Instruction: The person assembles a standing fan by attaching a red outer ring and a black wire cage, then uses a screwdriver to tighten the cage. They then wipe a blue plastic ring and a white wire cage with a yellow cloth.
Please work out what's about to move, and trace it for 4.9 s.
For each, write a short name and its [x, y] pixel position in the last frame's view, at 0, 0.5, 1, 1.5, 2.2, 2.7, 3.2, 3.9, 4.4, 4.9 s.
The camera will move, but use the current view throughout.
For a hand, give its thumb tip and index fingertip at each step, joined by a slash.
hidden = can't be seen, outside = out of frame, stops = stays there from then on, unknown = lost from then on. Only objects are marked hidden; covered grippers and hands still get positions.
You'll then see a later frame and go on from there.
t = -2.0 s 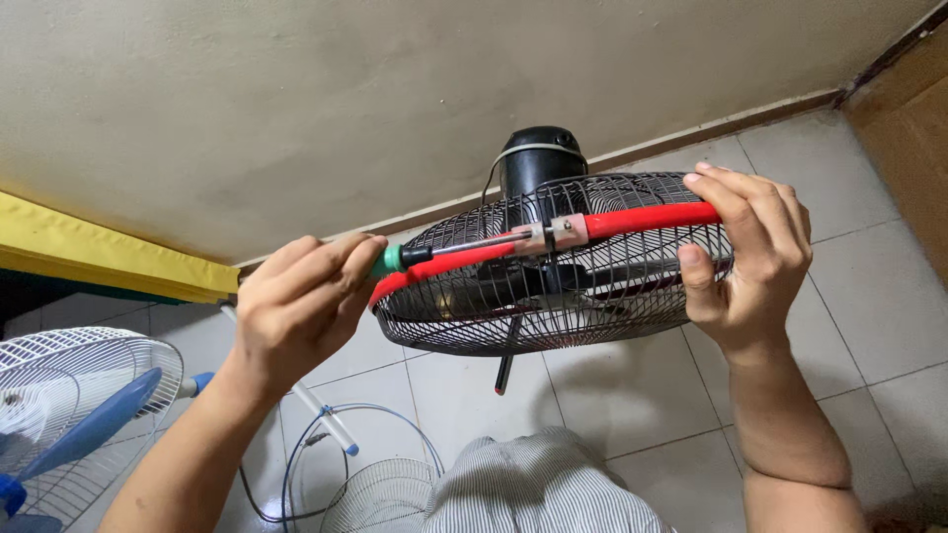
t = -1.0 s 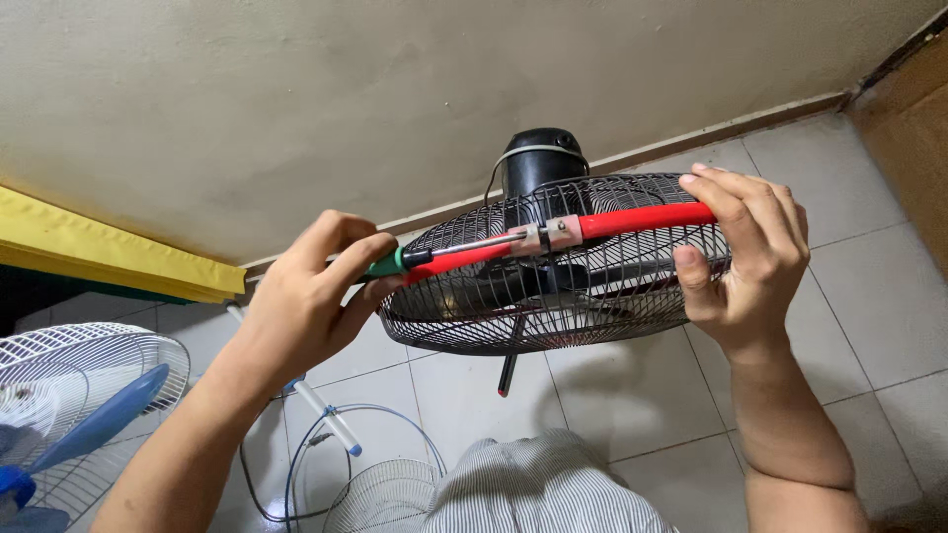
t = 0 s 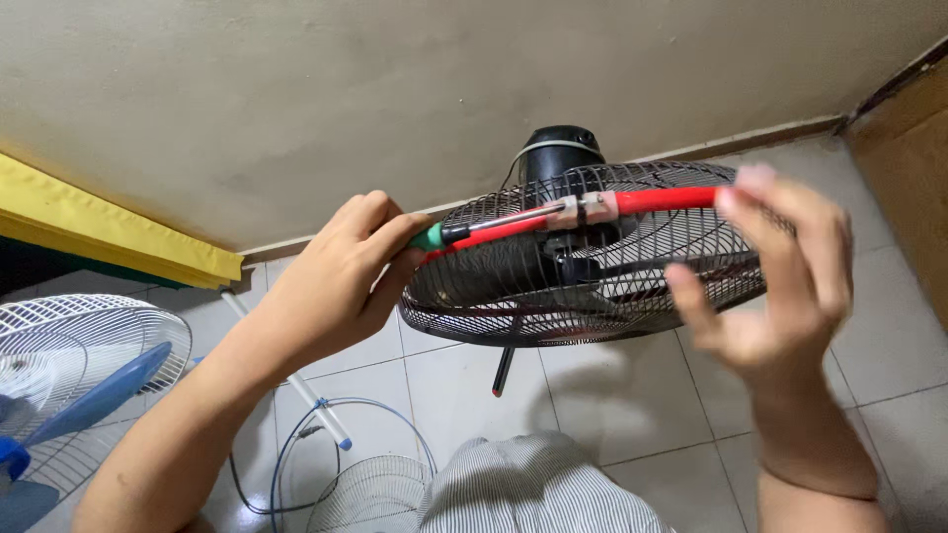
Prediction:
green-handled screwdriver: [455, 232] [462, 230] [454, 231] [454, 245] [448, 244] [446, 244] [445, 247] [442, 251] [442, 254] [444, 259]
left hand: [416, 255]/[431, 221] [433, 254]/[436, 218] [402, 244]/[410, 218] [406, 263]/[400, 238] [401, 265]/[392, 236] [395, 263]/[388, 237] [388, 268]/[383, 237] [387, 277]/[372, 250] [399, 285]/[381, 257] [402, 286]/[384, 253]
right hand: [667, 266]/[709, 212] [439, 263]/[432, 210] [440, 257]/[438, 213] [437, 256]/[425, 223] [430, 267]/[426, 234] [437, 260]/[426, 233] [430, 259]/[427, 241] [419, 279]/[419, 228] [419, 269]/[418, 238] [423, 271]/[418, 242]

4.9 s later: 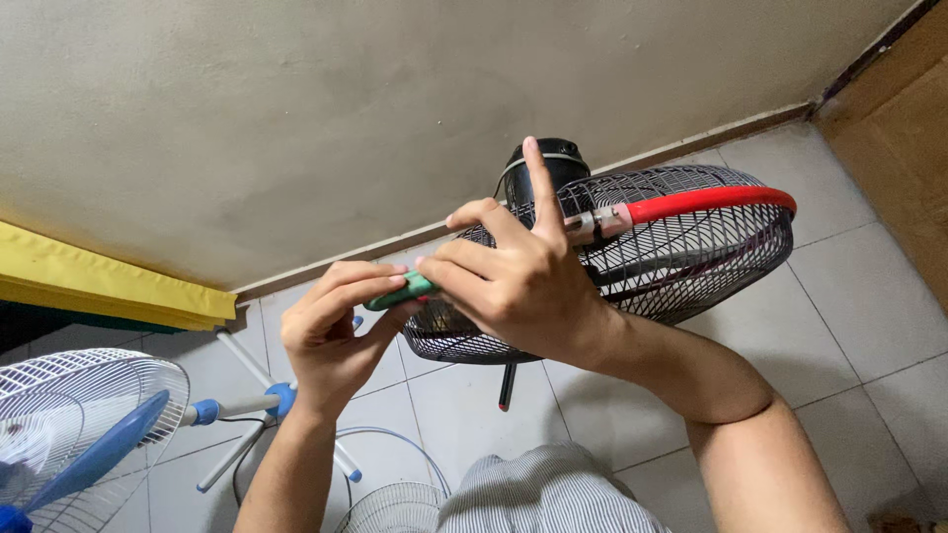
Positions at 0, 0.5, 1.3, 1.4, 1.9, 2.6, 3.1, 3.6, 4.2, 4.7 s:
black standing fan with red rim: [594, 261] [594, 261] [594, 261] [594, 261] [579, 276] [574, 270] stops
left hand: [411, 304]/[393, 274] [414, 309]/[394, 269] [401, 297]/[396, 264] [396, 297]/[397, 263] [410, 304]/[400, 275] [399, 293]/[396, 255] [404, 289]/[407, 260] [387, 273]/[397, 239] [410, 296]/[409, 259] [400, 291]/[407, 256]
right hand: [431, 286]/[424, 259] [439, 272]/[437, 258] [516, 266]/[509, 217] [600, 220]/[601, 161] [605, 250]/[599, 215] [596, 251]/[592, 216] [595, 243]/[591, 208] [590, 243]/[588, 210] stops

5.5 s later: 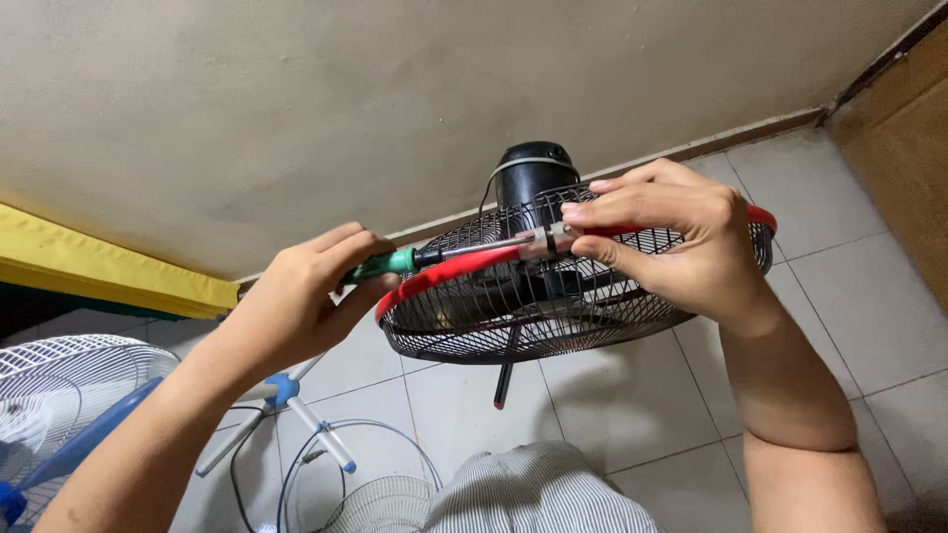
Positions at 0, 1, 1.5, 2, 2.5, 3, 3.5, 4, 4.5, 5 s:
green-handled screwdriver: [428, 256] [431, 261] [426, 249] [423, 249] [434, 269] [423, 265] [425, 275] [423, 271] [423, 264] [431, 285]
left hand: [391, 282]/[390, 254] [399, 284]/[396, 251] [391, 279]/[395, 241] [391, 278]/[392, 226] [407, 291]/[405, 263] [399, 292]/[394, 259] [402, 302]/[401, 262] [393, 297]/[398, 263] [396, 286]/[404, 240] [407, 302]/[415, 261]

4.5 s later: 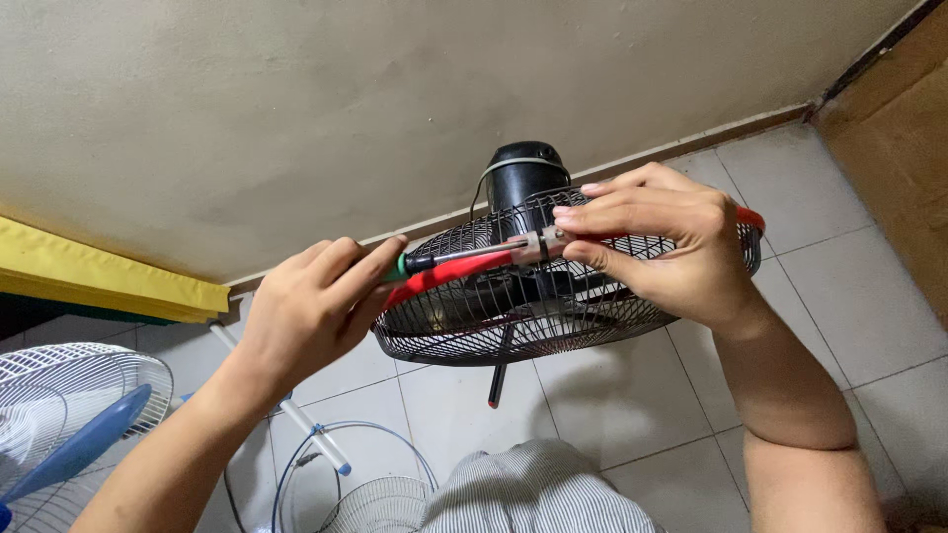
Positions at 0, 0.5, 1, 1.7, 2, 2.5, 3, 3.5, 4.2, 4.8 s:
green-handled screwdriver: [419, 264] [428, 284] [327, 268] [278, 431] outside outside outside outside outside outside
black standing fan with red rim: [560, 269] [564, 268] [551, 266] [525, 247] [430, 358] stops
left hand: [392, 287]/[400, 240] [403, 303]/[411, 262] [335, 284]/[321, 254] [307, 392]/[292, 361] [261, 507]/[275, 483] outside outside outside outside outside
right hand: [567, 250]/[567, 222] [568, 248]/[571, 217] [656, 224]/[678, 162] [715, 311]/[708, 254] [611, 440]/[620, 396] outside outside [472, 532]/[481, 521] outside outside

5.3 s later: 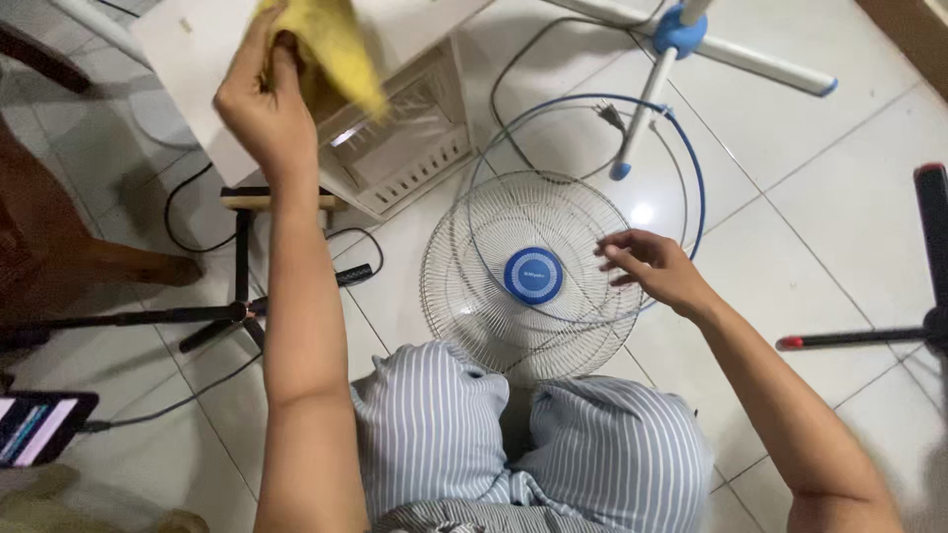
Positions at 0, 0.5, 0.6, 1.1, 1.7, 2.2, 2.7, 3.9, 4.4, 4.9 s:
blue plastic ring: [587, 209] [587, 209] [587, 209] [608, 191] [770, 134] [785, 164] [747, 169] [793, 192] [786, 181] [804, 193]
yellow cloth: [329, 47] [644, 240] [660, 252] [654, 269] [762, 176] [782, 205] [796, 225] [916, 200] [798, 266] [836, 262]
left hand: [294, 54]/[290, 29] [533, 226]/[536, 214] [501, 210]/[490, 212] [490, 220]/[478, 205] [656, 136]/[687, 130] [687, 232]/[681, 226] [668, 274]/[678, 263] [565, 347]/[550, 340] [629, 322]/[609, 321] [609, 336]/[586, 333]
right hand: [610, 252]/[599, 243] [640, 236]/[630, 220] [652, 251]/[655, 239] [645, 273]/[643, 268] [800, 175]/[752, 155] [782, 238]/[716, 180] [738, 222]/[734, 193] [931, 177]/[899, 163] [717, 279]/[759, 203] [782, 268]/[828, 198]

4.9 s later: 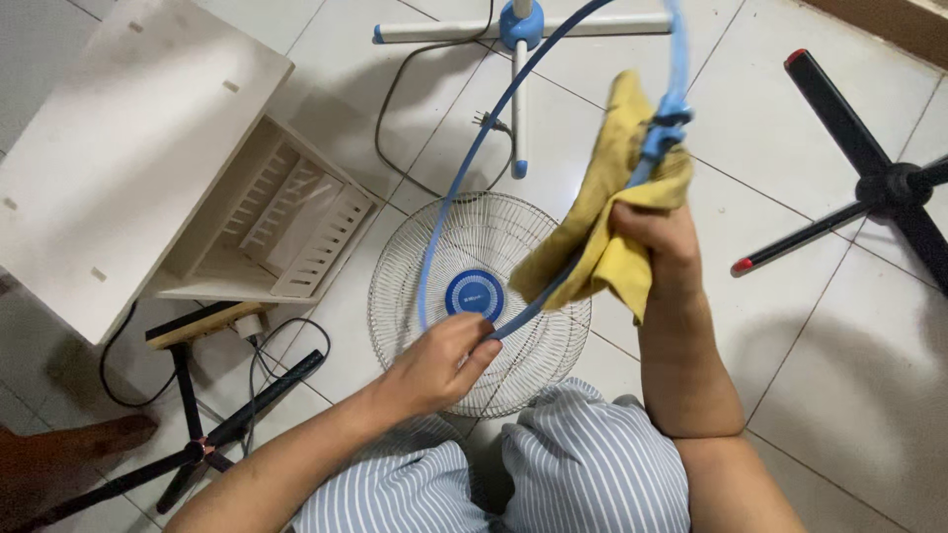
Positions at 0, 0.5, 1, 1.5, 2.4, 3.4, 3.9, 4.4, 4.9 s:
blue plastic ring: [552, 160] [482, 158] [517, 173] [530, 189] [528, 200] [544, 201] [558, 213] [572, 226] [582, 233]
yellow cloth: [615, 207] [496, 295] [578, 226] [562, 233] [601, 206] [655, 227] [735, 174] [723, 185] [674, 205]
left hand: [498, 339]/[486, 342] [501, 166]/[522, 177] [518, 226]/[532, 255] [531, 253]/[530, 280] [523, 307]/[516, 329] [534, 365]/[507, 371] [504, 416]/[476, 416] [537, 417]/[514, 411] [531, 388]/[501, 382]
right hand: [618, 217]/[635, 137] [498, 315]/[490, 279] [584, 241]/[574, 151] [568, 240]/[552, 219] [644, 179]/[614, 158] [687, 221]/[666, 171] [773, 148]/[738, 140] [774, 158]/[753, 144] [702, 166]/[657, 150]

